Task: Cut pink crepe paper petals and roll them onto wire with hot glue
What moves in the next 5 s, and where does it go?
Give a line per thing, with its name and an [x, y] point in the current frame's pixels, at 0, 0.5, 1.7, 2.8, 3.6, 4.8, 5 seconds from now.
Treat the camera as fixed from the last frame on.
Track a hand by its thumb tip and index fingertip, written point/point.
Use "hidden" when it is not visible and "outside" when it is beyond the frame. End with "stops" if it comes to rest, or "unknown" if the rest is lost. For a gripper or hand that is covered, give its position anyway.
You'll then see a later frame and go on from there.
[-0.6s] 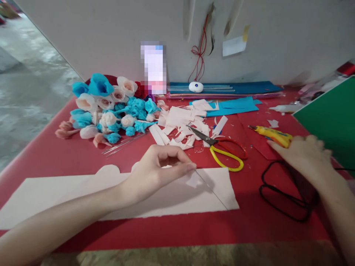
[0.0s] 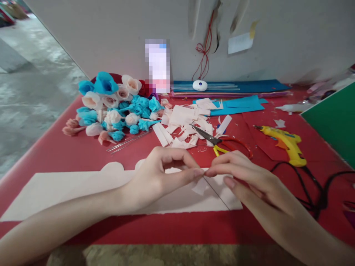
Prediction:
pink crepe paper petal on wire: [201, 184] [201, 182] [202, 189] [203, 186] [207, 167] [207, 174] [208, 175]
left hand: [205, 171]/[201, 180] [203, 171]/[201, 181] [205, 177]/[201, 186] [205, 177]/[200, 187] [205, 174]/[222, 181] [210, 185]/[216, 185] [209, 187]/[214, 183]
right hand: [226, 176]/[207, 177] [221, 178]/[206, 184] [210, 184]/[208, 190] [208, 185]/[206, 187] [221, 169]/[220, 173] [217, 175]/[223, 181] [217, 174]/[226, 182]

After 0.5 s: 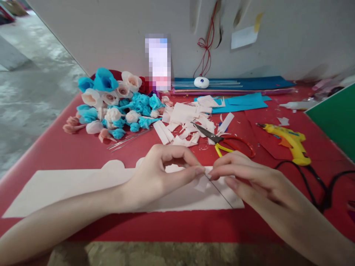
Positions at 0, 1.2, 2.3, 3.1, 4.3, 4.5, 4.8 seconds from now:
pink crepe paper petal on wire: [203, 181] [204, 188] [204, 184] [210, 166] [209, 173] stops
left hand: [205, 169]/[203, 180] [207, 176]/[203, 185] [207, 175]/[202, 185] [207, 173]/[225, 180] [212, 184]/[219, 184] [211, 186]/[216, 182] [204, 179]/[210, 181]
right hand: [224, 176]/[208, 183] [212, 183]/[210, 188] [210, 184]/[208, 186] [223, 167]/[223, 172] [219, 173]/[226, 179] [220, 173]/[229, 181] [217, 174]/[228, 183]

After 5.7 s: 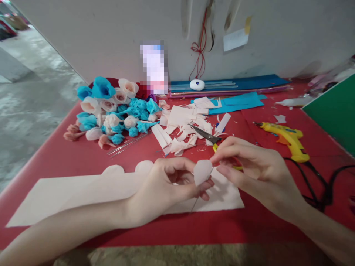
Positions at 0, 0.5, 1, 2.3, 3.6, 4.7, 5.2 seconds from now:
pink crepe paper petal on wire: [202, 172] [210, 181] [216, 186] [210, 181] [207, 179] [208, 173] [211, 177]
left hand: [214, 183]/[210, 181] [217, 198]/[218, 198] [211, 190]/[220, 197] [199, 186]/[208, 183] [198, 184]/[212, 183] [204, 179]/[207, 184] [207, 181]/[211, 184]
right hand: [219, 167]/[215, 168] [220, 186]/[217, 184] [220, 188]/[220, 187] [209, 179]/[217, 182] [214, 179]/[220, 184] [209, 181]/[212, 179] [210, 179]/[214, 180]

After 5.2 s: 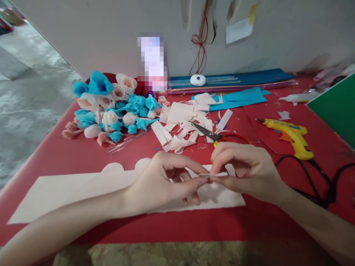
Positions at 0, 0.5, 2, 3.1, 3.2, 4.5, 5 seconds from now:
pink crepe paper petal on wire: [212, 175] [213, 167] [212, 158] [197, 154] [196, 151] [194, 160] [193, 160]
left hand: [207, 180]/[212, 182] [204, 177]/[212, 178] [205, 172]/[208, 171] [200, 161]/[199, 162] [200, 160]/[198, 162] [202, 168]/[208, 171] [199, 165]/[208, 166]
right hand: [212, 177]/[215, 178] [211, 172]/[218, 171] [208, 165]/[212, 166] [228, 135]/[222, 127] [229, 135]/[224, 112] [205, 176]/[204, 179] [204, 177]/[205, 181]

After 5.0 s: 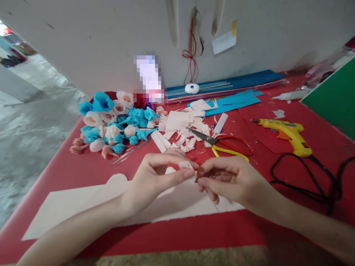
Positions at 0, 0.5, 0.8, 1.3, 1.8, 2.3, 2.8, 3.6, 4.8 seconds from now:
pink crepe paper petal on wire: [187, 166] [187, 169] [187, 168] [187, 169] [187, 170] [187, 171] [188, 172] [193, 176] [199, 191]
left hand: [193, 171]/[199, 171] [194, 174]/[198, 181] [194, 173]/[198, 178] [193, 173]/[197, 178] [191, 173]/[195, 179] [194, 174]/[197, 177] [191, 176]/[197, 178] [185, 168]/[190, 164] [194, 190]/[199, 199]
right hand: [198, 182]/[200, 185] [199, 183]/[199, 184] [200, 182]/[198, 184] [196, 181]/[196, 182] [196, 182]/[194, 185] [197, 185]/[194, 187] [198, 181]/[198, 192] [199, 184]/[201, 191] [203, 197]/[201, 206]

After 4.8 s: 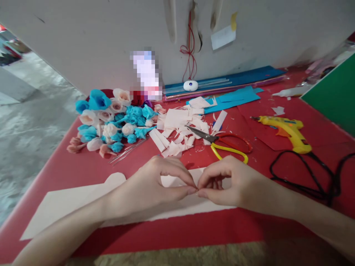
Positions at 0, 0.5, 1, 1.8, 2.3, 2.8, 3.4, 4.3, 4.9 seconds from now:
pink crepe paper petal on wire: [197, 189] [195, 193] [196, 170] [198, 173] [199, 178] [200, 178] [200, 175] [198, 170] [197, 166]
left hand: [193, 188]/[197, 197] [184, 192]/[190, 210] [194, 168]/[197, 174] [197, 175]/[202, 181] [199, 178]/[201, 188] [200, 183]/[202, 192] [200, 177]/[202, 185] [196, 173]/[200, 181] [193, 176]/[200, 169]
right hand: [202, 195]/[200, 204] [201, 193]/[204, 200] [212, 158]/[215, 171] [203, 171]/[201, 174] [207, 171]/[198, 177] [210, 169]/[204, 175] [202, 174]/[197, 175] [202, 166]/[201, 173] [205, 159]/[207, 165]

